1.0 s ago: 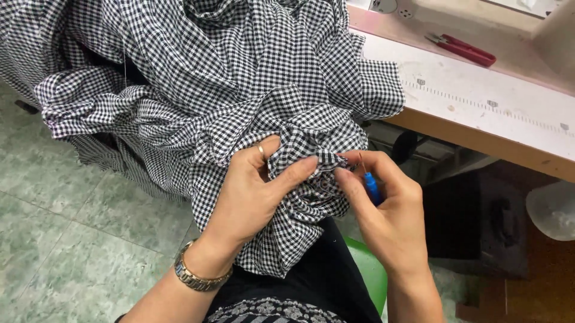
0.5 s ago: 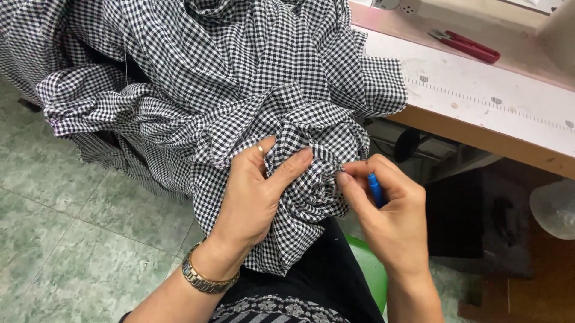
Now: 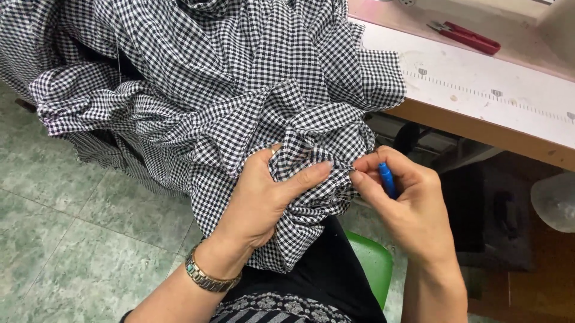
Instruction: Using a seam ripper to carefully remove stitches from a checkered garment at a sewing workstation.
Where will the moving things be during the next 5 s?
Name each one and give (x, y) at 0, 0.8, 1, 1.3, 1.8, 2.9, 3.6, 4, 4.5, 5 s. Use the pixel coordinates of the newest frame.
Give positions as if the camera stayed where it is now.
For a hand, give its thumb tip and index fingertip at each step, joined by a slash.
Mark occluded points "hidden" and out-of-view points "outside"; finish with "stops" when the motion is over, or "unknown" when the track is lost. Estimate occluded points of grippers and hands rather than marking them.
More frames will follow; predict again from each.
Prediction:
blue seam ripper: (386, 177) (379, 236) (381, 239) (390, 236) (378, 211) (386, 240) (386, 240) (384, 241) (380, 238) (379, 238)
left hand: (326, 162)/(324, 151) (315, 153)/(321, 168) (334, 168)/(336, 177) (344, 181)/(340, 180) (337, 175)/(334, 188) (337, 179)/(331, 201) (335, 183)/(318, 210) (336, 183)/(324, 208) (336, 187)/(329, 203) (334, 186)/(334, 197)
right hand: (354, 171)/(353, 176) (356, 197)/(349, 172) (362, 196)/(351, 174) (370, 194)/(367, 180) (344, 197)/(349, 191) (364, 202)/(359, 174) (361, 203)/(358, 174) (361, 204)/(358, 176) stops

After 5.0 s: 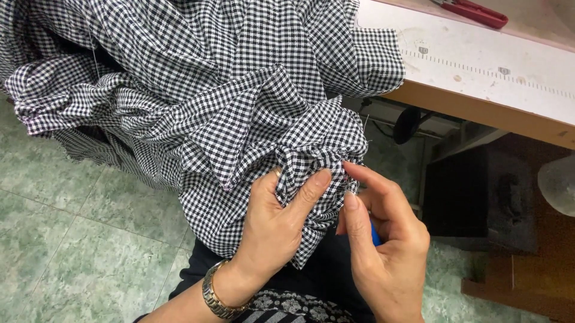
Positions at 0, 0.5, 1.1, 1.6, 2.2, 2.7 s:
blue seam ripper: (374, 232) (371, 231) (367, 230) stops

